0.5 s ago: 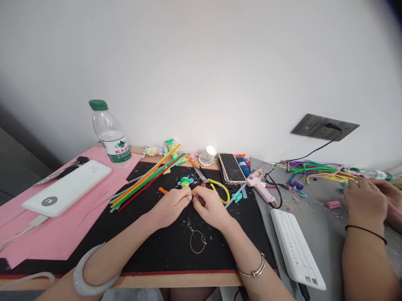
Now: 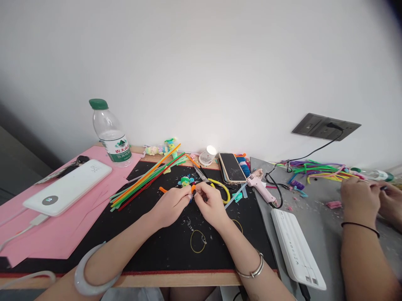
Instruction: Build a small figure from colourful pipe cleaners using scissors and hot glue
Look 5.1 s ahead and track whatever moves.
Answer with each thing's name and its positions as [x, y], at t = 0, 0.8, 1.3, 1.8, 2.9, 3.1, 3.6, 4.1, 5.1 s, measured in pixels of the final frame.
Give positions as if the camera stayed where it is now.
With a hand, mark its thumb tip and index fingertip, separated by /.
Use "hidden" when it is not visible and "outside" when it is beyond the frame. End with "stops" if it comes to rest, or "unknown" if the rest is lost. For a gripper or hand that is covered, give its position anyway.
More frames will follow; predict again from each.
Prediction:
left hand: [190, 194]/[184, 202] [190, 194]/[184, 203] [188, 188]/[185, 197] [191, 186]/[187, 198] [192, 188]/[193, 186] [190, 187]/[192, 187] [189, 187]/[191, 190] stops
right hand: [197, 194]/[198, 199] [199, 192]/[198, 195] [200, 188]/[198, 191] [197, 189]/[195, 191] [202, 187]/[197, 188] [201, 189]/[195, 189] [200, 189]/[195, 190] [198, 188]/[194, 188] [197, 191]/[194, 195]

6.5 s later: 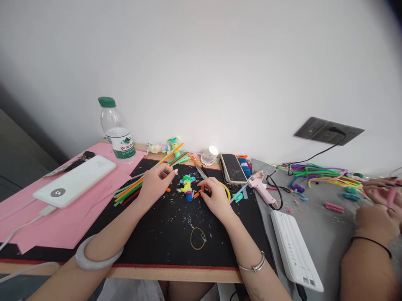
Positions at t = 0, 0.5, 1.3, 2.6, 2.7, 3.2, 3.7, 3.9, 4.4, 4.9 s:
left hand: [177, 171]/[172, 177] [181, 171]/[182, 189] [185, 179]/[197, 196] [177, 169]/[200, 191] [177, 169]/[201, 190] [183, 173]/[208, 188] [182, 173]/[206, 189] [182, 173]/[205, 192] [177, 169]/[203, 192] [175, 169]/[201, 188]
right hand: [205, 191]/[199, 187] [211, 182]/[206, 179] [208, 183]/[208, 192] [201, 186]/[205, 198] [201, 185]/[208, 199] [210, 179]/[212, 194] [219, 174]/[216, 181] [206, 183]/[208, 190] [204, 182]/[209, 195] [219, 176]/[220, 185]

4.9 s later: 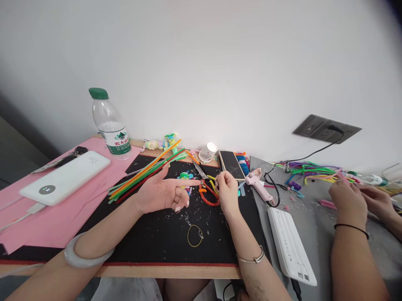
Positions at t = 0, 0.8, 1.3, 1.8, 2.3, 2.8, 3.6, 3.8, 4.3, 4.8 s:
left hand: [172, 166]/[199, 185] [192, 193]/[198, 185] [192, 189]/[184, 200] [193, 186]/[186, 199] [193, 188]/[188, 190] [185, 174]/[180, 189] [182, 177]/[174, 188] [171, 166]/[167, 180] [187, 185]/[181, 187] [188, 191]/[187, 176]
right hand: [217, 173]/[218, 182] [209, 178]/[205, 178] [195, 185]/[198, 196] unknown

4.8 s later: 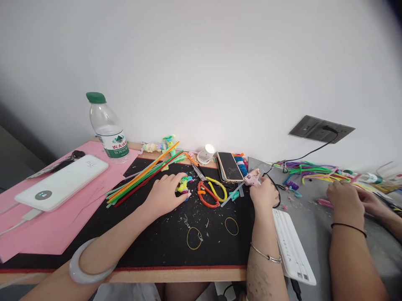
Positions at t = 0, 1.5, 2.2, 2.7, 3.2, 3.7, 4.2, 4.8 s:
multicoloured pipe cleaner figure: [184, 185] [178, 173] [181, 174] [181, 174] [181, 174] [184, 175] stops
pink hot glue gun: [254, 179] [247, 167] [211, 178] [211, 179] [215, 177] [211, 179] stops
left hand: [187, 193]/[186, 178] [186, 180]/[180, 172] [189, 184]/[182, 177] [188, 185]/[181, 178] [187, 183]/[181, 176] [181, 183]/[181, 173] [177, 182]/[182, 174] [176, 182]/[182, 174]
right hand: [255, 187]/[261, 179] [239, 173]/[240, 169] [212, 183]/[209, 188] [211, 184]/[207, 188] [213, 182]/[208, 181] [210, 185]/[204, 180] [207, 186]/[201, 179] [207, 187]/[200, 178]

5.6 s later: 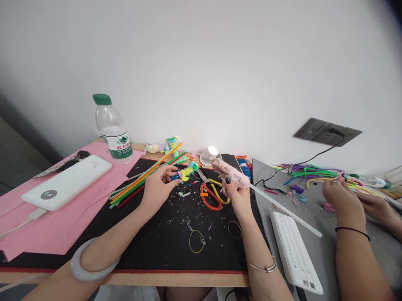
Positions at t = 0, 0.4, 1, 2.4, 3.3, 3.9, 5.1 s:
multicoloured pipe cleaner figure: [185, 173] [176, 162] [166, 159] [187, 178] [189, 179] [188, 179] [186, 178]
short orange pipe cleaner piece: [204, 194] [204, 194] [204, 194] [199, 179] [196, 181] [195, 183] [191, 182]
pink hot glue gun: [232, 174] [250, 172] [258, 181] [259, 188] stops
left hand: [181, 179]/[177, 171] [178, 171]/[175, 169] [175, 169]/[171, 164] [192, 189]/[184, 178] stops
right hand: [227, 178]/[221, 174] [247, 178]/[254, 173] [254, 183]/[254, 177] [206, 183]/[202, 180] [201, 186]/[199, 188] [197, 187]/[196, 192] [196, 188]/[194, 185]

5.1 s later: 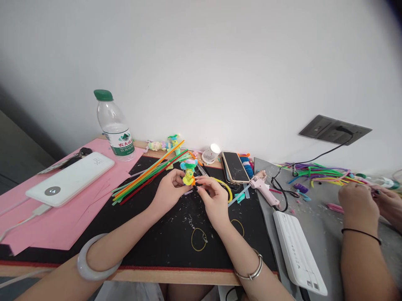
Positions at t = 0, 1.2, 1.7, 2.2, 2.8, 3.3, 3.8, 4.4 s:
multicoloured pipe cleaner figure: [188, 176] [210, 168] [211, 170] [211, 173] [202, 176] [201, 176] stops
short orange pipe cleaner piece: [193, 181] [213, 173] [214, 175] [222, 177] [210, 180] [207, 179] stops
short orange pipe cleaner piece: hidden [166, 188] [168, 189] [188, 175] [189, 173] [191, 176] [188, 179] [190, 181]
left hand: [193, 186]/[187, 179] [173, 166]/[171, 168] [174, 184]/[167, 182] [187, 178]/[187, 173] [185, 177]/[183, 176] [187, 180]/[190, 183] [189, 182]/[189, 180] [192, 182]/[186, 176]
right hand: [198, 186]/[197, 183] [210, 178]/[211, 176] [209, 178]/[210, 177] [209, 186]/[205, 181] [203, 185]/[203, 181] stops

